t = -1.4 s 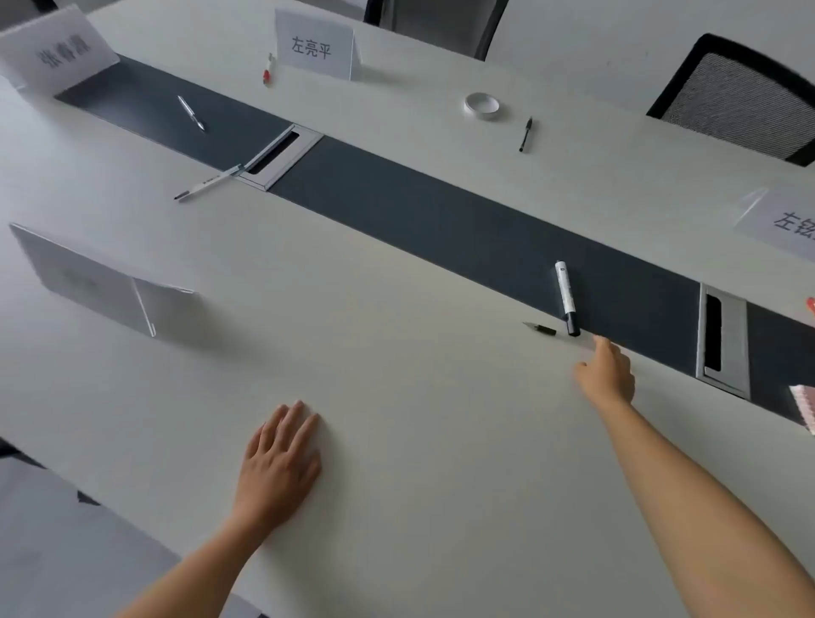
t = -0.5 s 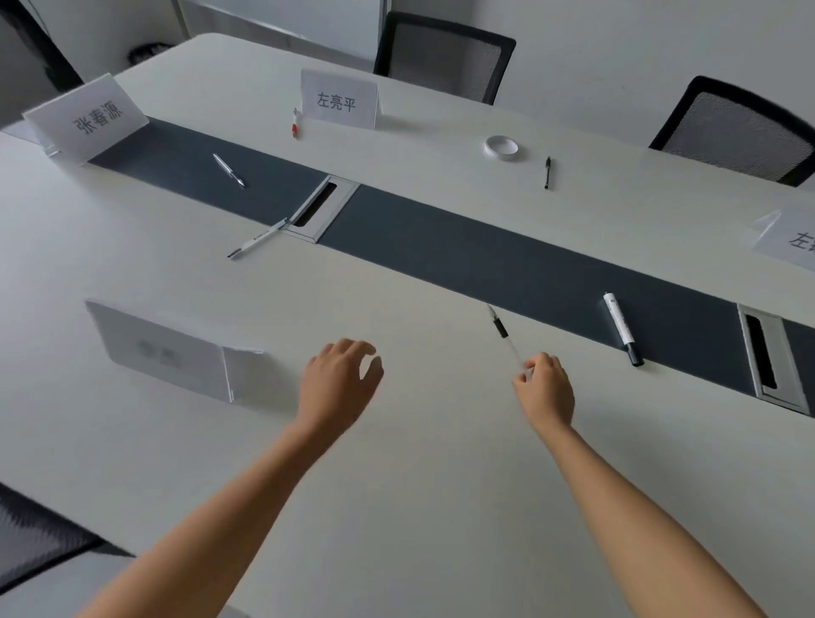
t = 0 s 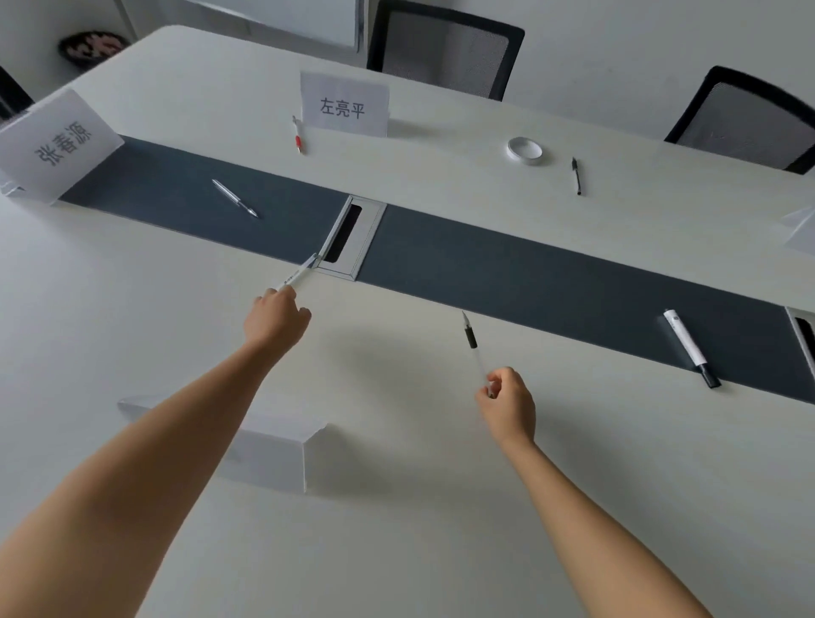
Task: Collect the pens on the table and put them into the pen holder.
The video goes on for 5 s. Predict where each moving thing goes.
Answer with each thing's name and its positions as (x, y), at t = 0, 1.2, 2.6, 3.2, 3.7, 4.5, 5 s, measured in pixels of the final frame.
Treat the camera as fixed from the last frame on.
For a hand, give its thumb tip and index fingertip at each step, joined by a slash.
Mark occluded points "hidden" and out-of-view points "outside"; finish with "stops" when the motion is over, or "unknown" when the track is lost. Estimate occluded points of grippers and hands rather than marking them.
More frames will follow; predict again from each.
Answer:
clear pen with black grip: (476, 353) (417, 284) (518, 245) (575, 168) (565, 192) (561, 414) (582, 617)
white pen with black clip: (297, 275) (217, 197) (426, 237) (426, 242) (425, 242) (456, 304) (446, 513)
white pen with black clip: (236, 199) (236, 199) (432, 242) (434, 246) (434, 246) (464, 303) (461, 518)
black gel pen with clear cap: (576, 176) (576, 176) (576, 176) (575, 183) (575, 189) (565, 410) outside
left hand: (296, 308)/(288, 297) (234, 213)/(220, 217) (422, 259)/(412, 263) (426, 258)/(414, 266) (426, 257)/(413, 265) (441, 326)/(440, 332) (440, 558)/(451, 581)
right hand: (486, 391)/(489, 382) (442, 300)/(441, 298) (498, 271)/(495, 276) (580, 179)/(576, 193) (585, 207)/(587, 205) (576, 461)/(559, 451) outside

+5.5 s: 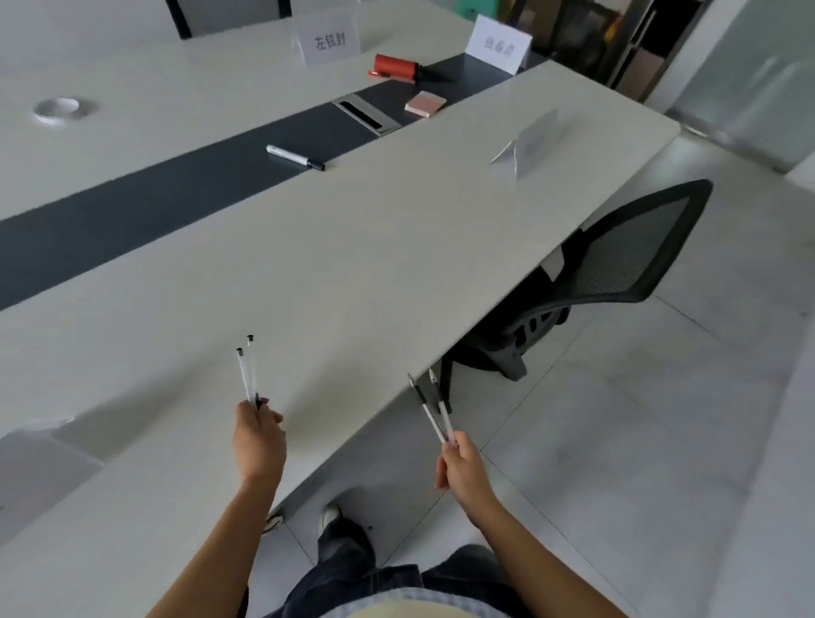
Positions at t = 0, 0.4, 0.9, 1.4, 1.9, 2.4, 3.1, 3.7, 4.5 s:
clear pen with black grip: (427, 409) (652, 528) outside outside outside outside outside outside (755, 88)
white pen with black clip: (246, 378) (534, 509) (682, 556) (739, 435) outside outside outside (796, 147) (707, 86)
white pen with black clip: (253, 370) (544, 503) (693, 550) (746, 428) outside outside outside (798, 145) (708, 85)
black gel pen with clear cap: (442, 404) (756, 585) outside outside outside outside outside outside (806, 46)
left hand: (262, 408)/(272, 404) (532, 537)/(551, 551) (683, 597)/(694, 596) (749, 463)/(753, 464) outside outside outside (802, 158)/(807, 161) (714, 95)/(718, 95)
right hand: (445, 441)/(437, 445) (673, 581)/(657, 573) outside outside outside outside outside outside (767, 98)/(761, 98)

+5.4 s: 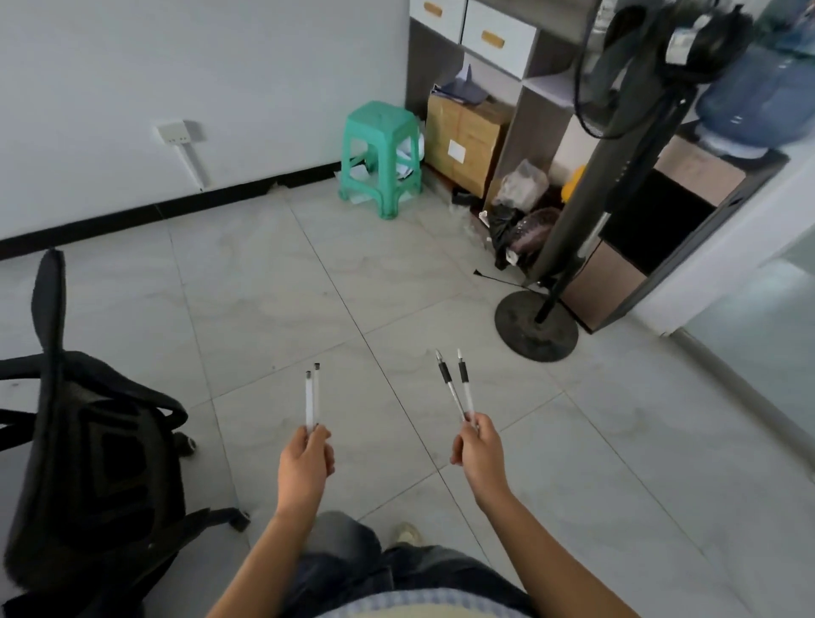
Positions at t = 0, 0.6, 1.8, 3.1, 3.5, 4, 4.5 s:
clear pen with black grip: (451, 386) (372, 234) (427, 108) outside outside outside outside
white pen with black clip: (309, 401) (261, 209) (360, 92) outside outside outside outside
white pen with black clip: (317, 396) (266, 208) (362, 92) outside outside outside outside
black gel pen with clear cap: (466, 386) (383, 231) (434, 107) outside outside outside outside
left hand: (321, 429)/(333, 438) (272, 231)/(278, 231) (366, 105)/(370, 103) outside outside outside outside
right hand: (465, 424)/(454, 422) (385, 258)/(377, 254) (432, 124)/(426, 119) outside outside outside outside

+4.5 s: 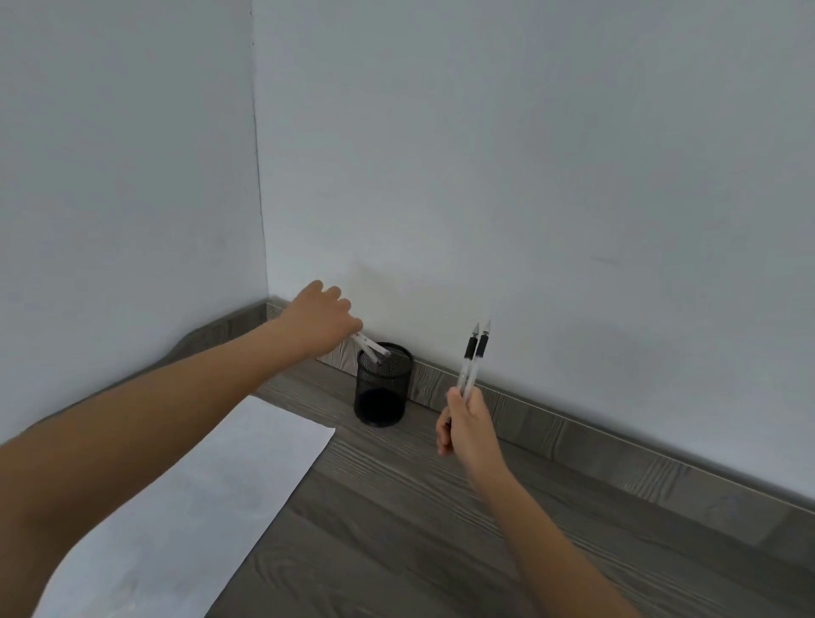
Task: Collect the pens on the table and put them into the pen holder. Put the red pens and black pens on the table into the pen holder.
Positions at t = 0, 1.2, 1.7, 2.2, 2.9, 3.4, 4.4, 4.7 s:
clear pen with black grip: (467, 363) (420, 295) (396, 290) (393, 298) (371, 362) (379, 360) hidden hidden
black gel pen with clear cap: (478, 359) (422, 289) (399, 286) (410, 298) (380, 361) (388, 364) hidden hidden
left hand: (335, 315)/(354, 316) (391, 391)/(377, 350) (387, 387)/(373, 348) (388, 392)/(375, 353) (387, 390)/(375, 351) (351, 364)/(358, 357) outside unknown
right hand: (449, 387)/(443, 402) (412, 317)/(417, 317) (392, 318)/(394, 310) (398, 308)/(394, 331) (381, 327)/(389, 332) (461, 384)/(470, 377) unknown

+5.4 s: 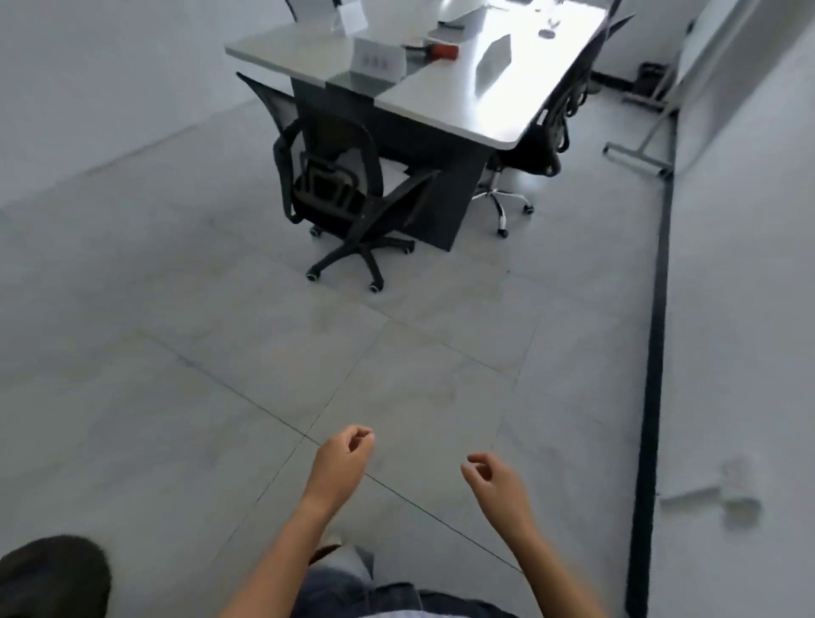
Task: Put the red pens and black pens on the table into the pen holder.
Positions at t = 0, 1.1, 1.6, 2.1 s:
left hand: (373, 438)/(380, 447) (540, 269)/(547, 270) (526, 184)/(532, 185) (565, 161)/(571, 161)
right hand: (463, 462)/(465, 455) (583, 298)/(583, 300) (607, 214)/(607, 218) (617, 182)/(615, 185)

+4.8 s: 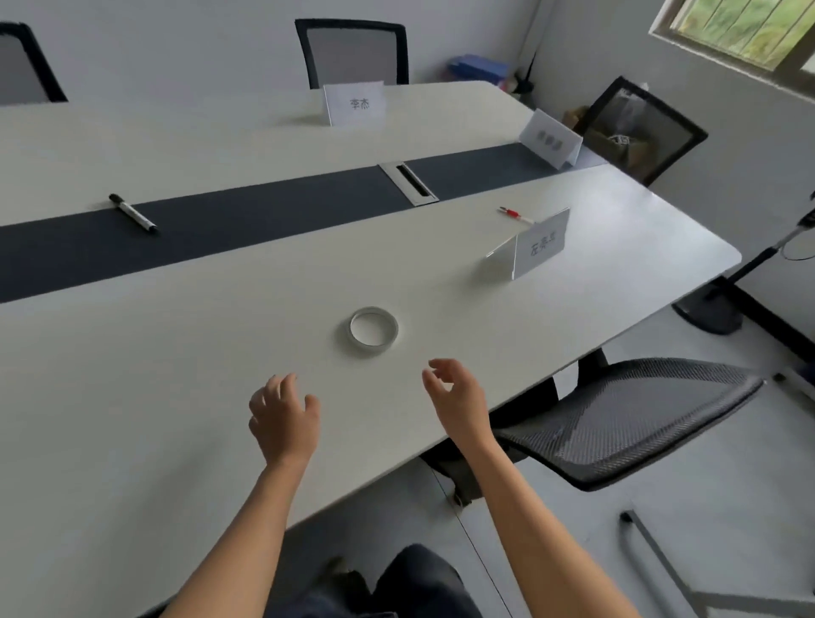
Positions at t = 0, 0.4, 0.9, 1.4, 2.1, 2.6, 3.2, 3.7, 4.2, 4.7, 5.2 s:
pen with red grip: (516, 215) (516, 215) (516, 215) (516, 215) (524, 213) (485, 219) (305, 284) (165, 346) (108, 320) (106, 321) (160, 323)
left hand: (303, 404)/(291, 385) (315, 349)/(294, 327) (314, 348)/(291, 344) (314, 344)/(288, 340) (316, 340)/(283, 340) (318, 336)/(280, 335) (233, 368)/(210, 376) (25, 405)/(7, 401) outside outside outside
right hand: (426, 369)/(427, 362) (433, 259)/(433, 256) (493, 201)/(497, 199) (487, 225)/(490, 216) (493, 215)/(492, 210) (484, 217)/(482, 217) (297, 285)/(285, 278) (153, 348)/(143, 339) (97, 317)/(95, 310) (107, 321)/(93, 310) (164, 325)/(146, 311)

